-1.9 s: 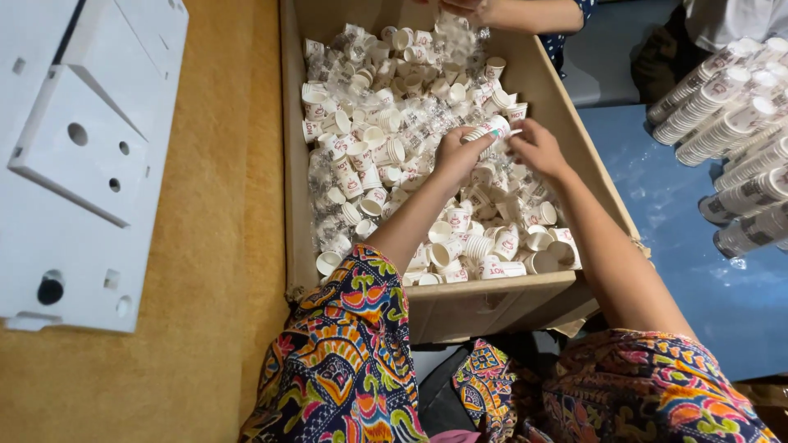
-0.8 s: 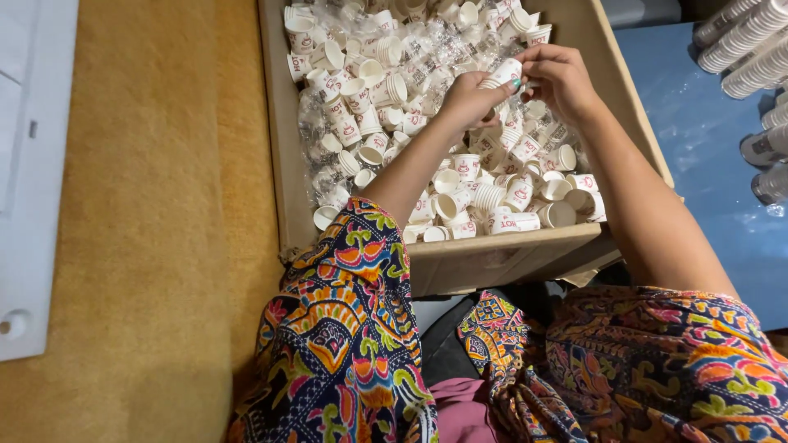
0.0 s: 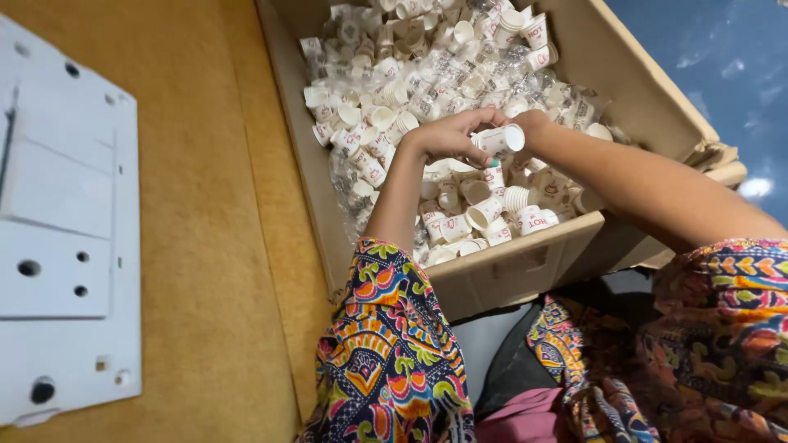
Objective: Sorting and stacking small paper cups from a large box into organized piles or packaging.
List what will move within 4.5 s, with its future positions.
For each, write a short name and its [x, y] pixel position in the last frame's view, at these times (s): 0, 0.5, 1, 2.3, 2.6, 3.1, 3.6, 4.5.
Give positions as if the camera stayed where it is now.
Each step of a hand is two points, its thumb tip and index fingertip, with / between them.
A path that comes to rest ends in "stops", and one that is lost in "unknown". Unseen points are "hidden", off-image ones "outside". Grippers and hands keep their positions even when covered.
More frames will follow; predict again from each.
tall stack of paper cups: [497, 140] [474, 144] [468, 175] [479, 164] [481, 164] [469, 165] [490, 172] [496, 171]
large cardboard box of cups: [474, 141] [474, 141] [474, 141] [474, 141] [474, 141] [474, 141] [432, 149] [400, 142]
short stack of paper cups: hidden [507, 97] [487, 159] hidden hidden hidden hidden hidden
short stack of paper cups: hidden hidden hidden [514, 111] [485, 136] hidden hidden hidden
left hand: [488, 168]/[511, 136] [478, 154]/[480, 142] [476, 179]/[475, 168] [486, 161]/[481, 156] [492, 164]/[482, 152] [475, 182]/[450, 168] [476, 196]/[460, 163] [497, 191]/[475, 167]
right hand: [500, 168]/[490, 153] [515, 78]/[514, 84] [496, 146]/[485, 139] [519, 116]/[528, 79] [496, 147]/[487, 127] [490, 181]/[492, 169] [481, 263]/[498, 243] [506, 261]/[498, 250]

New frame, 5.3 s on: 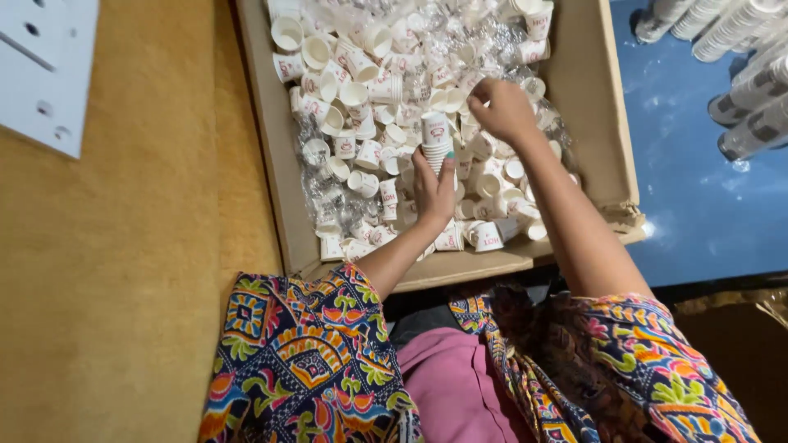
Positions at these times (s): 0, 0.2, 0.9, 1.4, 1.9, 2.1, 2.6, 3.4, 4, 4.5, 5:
tall stack of paper cups: [436, 143] [435, 138] [437, 91] [462, 66] [467, 126] [476, 135] [439, 67] [462, 74] [460, 70] [459, 68] [477, 84]
short stack of paper cups: hidden hidden hidden hidden hidden hidden hidden [513, 37] [499, 49] [502, 65] [538, 21]
left hand: [448, 160]/[424, 145] [443, 148]/[420, 134] [446, 105]/[426, 92] [464, 70]/[457, 67] [479, 117]/[464, 132] [498, 113]/[474, 116] [446, 53]/[440, 44] [470, 62]/[461, 43] [468, 57]/[461, 19] [464, 54]/[453, 20] [485, 76]/[488, 36]
right hand: [466, 109]/[475, 105] [441, 143]/[448, 126] [477, 93]/[483, 95] [495, 53]/[490, 61] [476, 83]/[478, 110] [474, 62]/[465, 86] [450, 165]/[447, 141] [498, 37]/[524, 38] [495, 47]/[514, 55] [499, 38]/[511, 51] outside/[504, 22]

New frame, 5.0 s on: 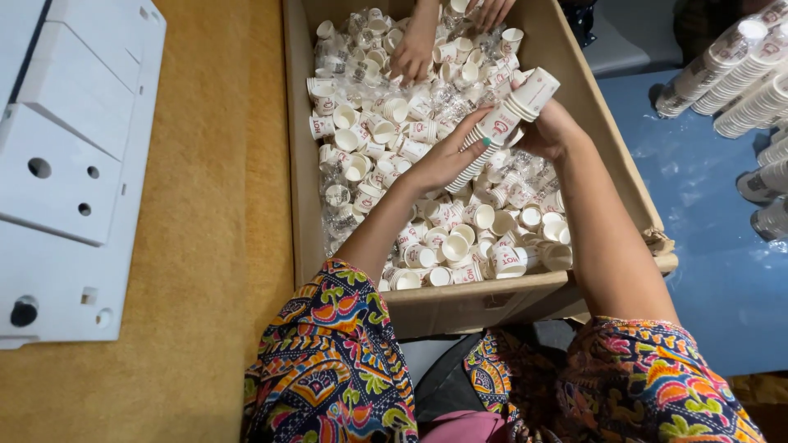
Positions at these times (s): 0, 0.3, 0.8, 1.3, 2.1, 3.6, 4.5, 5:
tall stack of paper cups: [480, 148] [475, 155] [487, 145] [474, 136] [467, 131] [469, 130] [428, 130] [423, 125]
short stack of paper cups: [532, 95] [513, 103] [528, 74] [488, 95] hidden hidden hidden hidden
clear plastic sleeve: hidden hidden hidden hidden [520, 151] [504, 69] [442, 79] [426, 84]
left hand: [487, 141]/[488, 107] [489, 144]/[486, 104] [489, 143]/[486, 108] [476, 134]/[468, 95] [470, 126]/[456, 95] [472, 128]/[455, 99] [416, 108]/[423, 110] [401, 103]/[407, 108]
right hand: [521, 78]/[502, 96] [505, 100]/[494, 102] [559, 49]/[544, 57] [516, 74]/[502, 78] [529, 142]/[537, 116] [491, 119]/[493, 115] [445, 181]/[437, 109] [433, 167]/[432, 111]

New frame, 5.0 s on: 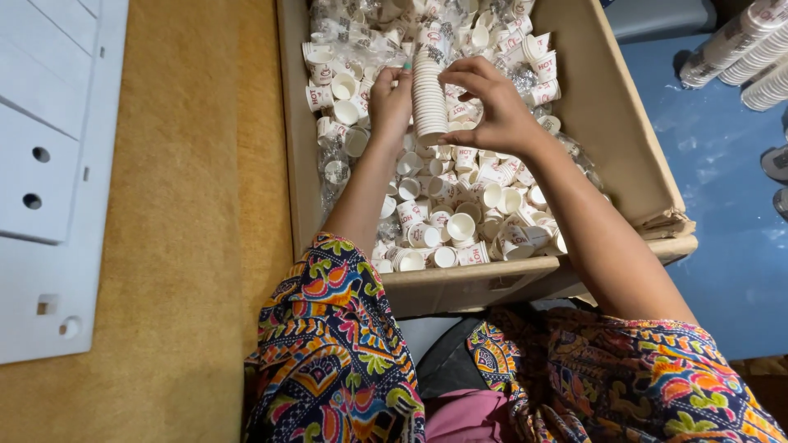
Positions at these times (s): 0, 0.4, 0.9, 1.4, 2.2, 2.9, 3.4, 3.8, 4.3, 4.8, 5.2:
tall stack of paper cups: [430, 92] [465, 79] [487, 112] [483, 106] [457, 114] [483, 94] [499, 59] [649, 87] [769, 108] [745, 118] [745, 118]
clear plastic sleeve: [433, 47] [463, 82] [487, 110] [483, 101] [457, 111] [484, 89] [503, 53] [651, 84] [769, 108] [745, 118] [745, 118]
left hand: [406, 68]/[411, 74] [433, 81]/[430, 84] [472, 102]/[471, 112] [471, 89]/[477, 90] [450, 110]/[456, 93] [466, 102]/[465, 86] [461, 101]/[446, 61] [481, 110]/[453, 47] [459, 102]/[447, 77] [475, 125]/[473, 117] [487, 138]/[484, 135]
right hand: [440, 139]/[440, 77] [482, 82]/[489, 66] [486, 109]/[509, 98] [496, 98]/[507, 88] [478, 109]/[468, 101] [482, 96]/[494, 96] [474, 99]/[502, 55] [554, 37]/[591, 24] [710, 133]/[748, 139] [566, 117]/[573, 108] [479, 192]/[473, 180]

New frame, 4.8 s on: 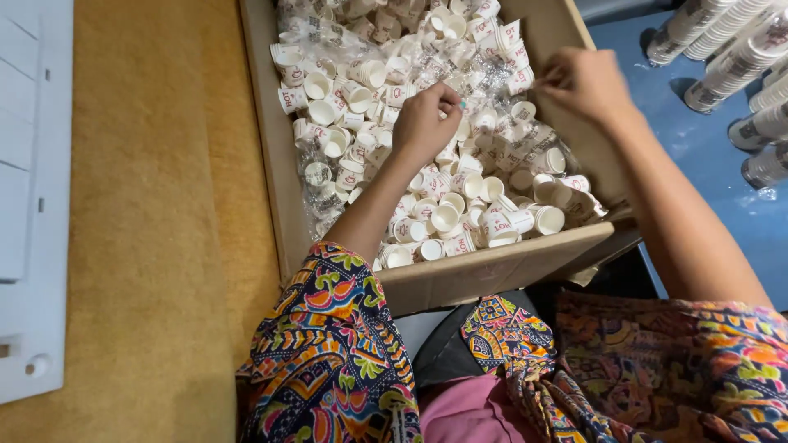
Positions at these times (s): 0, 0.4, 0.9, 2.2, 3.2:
short stack of paper cups: hidden hidden [467, 113] [466, 104] [457, 92]
white paper cup: hidden hidden hidden [447, 173] [481, 95]
left hand: [455, 104]/[452, 96] [467, 116]/[464, 114] [461, 103]/[445, 92] [467, 100]/[462, 86] [464, 101]/[444, 90]
right hand: [545, 89]/[551, 79] [465, 173]/[459, 161] [463, 127]/[459, 94] [445, 188]/[457, 180] [474, 121]/[464, 80]

